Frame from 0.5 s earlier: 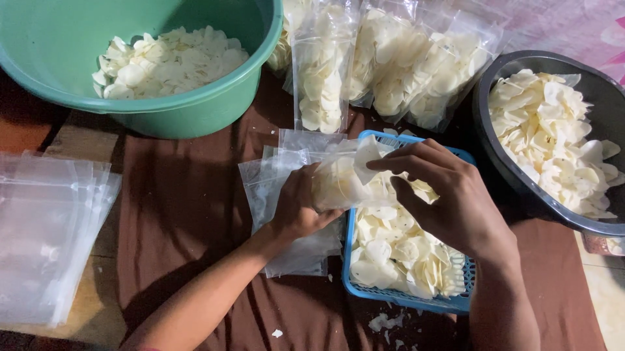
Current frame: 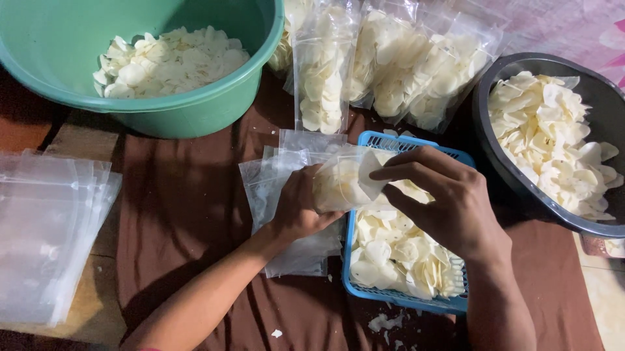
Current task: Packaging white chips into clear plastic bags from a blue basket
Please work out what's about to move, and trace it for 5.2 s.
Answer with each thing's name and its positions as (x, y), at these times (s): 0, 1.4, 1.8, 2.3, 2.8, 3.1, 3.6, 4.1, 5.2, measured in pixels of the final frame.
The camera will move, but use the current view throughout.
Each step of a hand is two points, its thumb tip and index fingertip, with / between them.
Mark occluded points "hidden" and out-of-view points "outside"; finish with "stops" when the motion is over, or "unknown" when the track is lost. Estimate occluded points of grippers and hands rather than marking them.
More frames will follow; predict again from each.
left hand: (345, 208)/(326, 166) (342, 197)/(317, 172) (337, 198)/(312, 163) (336, 200)/(324, 171) (339, 199)/(324, 168) (337, 201)/(324, 167) (344, 198)/(324, 168) (339, 200)/(322, 166) (343, 200)/(329, 168)
right hand: (386, 195)/(377, 175) (381, 193)/(392, 204) (362, 187)/(359, 175) (358, 174)/(362, 173) (346, 187)/(356, 195) (365, 181)/(362, 186) (420, 179)/(421, 168) (415, 143)/(410, 136) (379, 177)/(379, 192)

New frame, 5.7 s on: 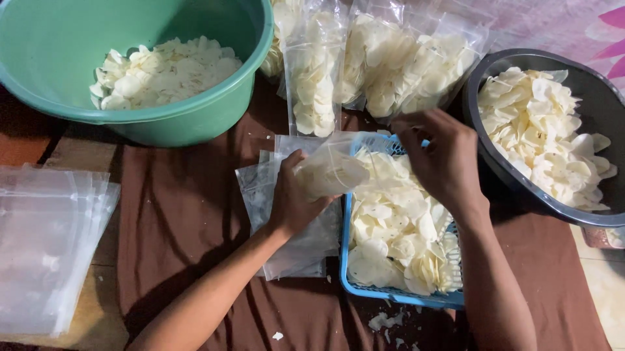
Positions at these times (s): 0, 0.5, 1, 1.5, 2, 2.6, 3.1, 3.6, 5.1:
clear plastic bag partly filled with white chips: (330, 172) (344, 167) (325, 191) (332, 187) (336, 187) (337, 185) (338, 189) (339, 193) (348, 179)
white chip: hidden hidden hidden hidden (377, 145) (354, 171) hidden hidden hidden
left hand: (337, 196)/(302, 150) (348, 211)/(315, 146) (340, 209)/(309, 152) (340, 205)/(316, 158) (340, 207)/(314, 158) (342, 203)/(315, 164) (340, 201)/(319, 168) (340, 204)/(322, 172) (340, 198)/(318, 160)
right hand: (398, 126)/(394, 125) (368, 188)/(363, 168) (380, 172)/(365, 167) (397, 159)/(399, 159) (391, 154)/(394, 135) (372, 174)/(359, 159) (354, 177)/(362, 173) (354, 192)/(358, 184) (379, 166)/(378, 164)

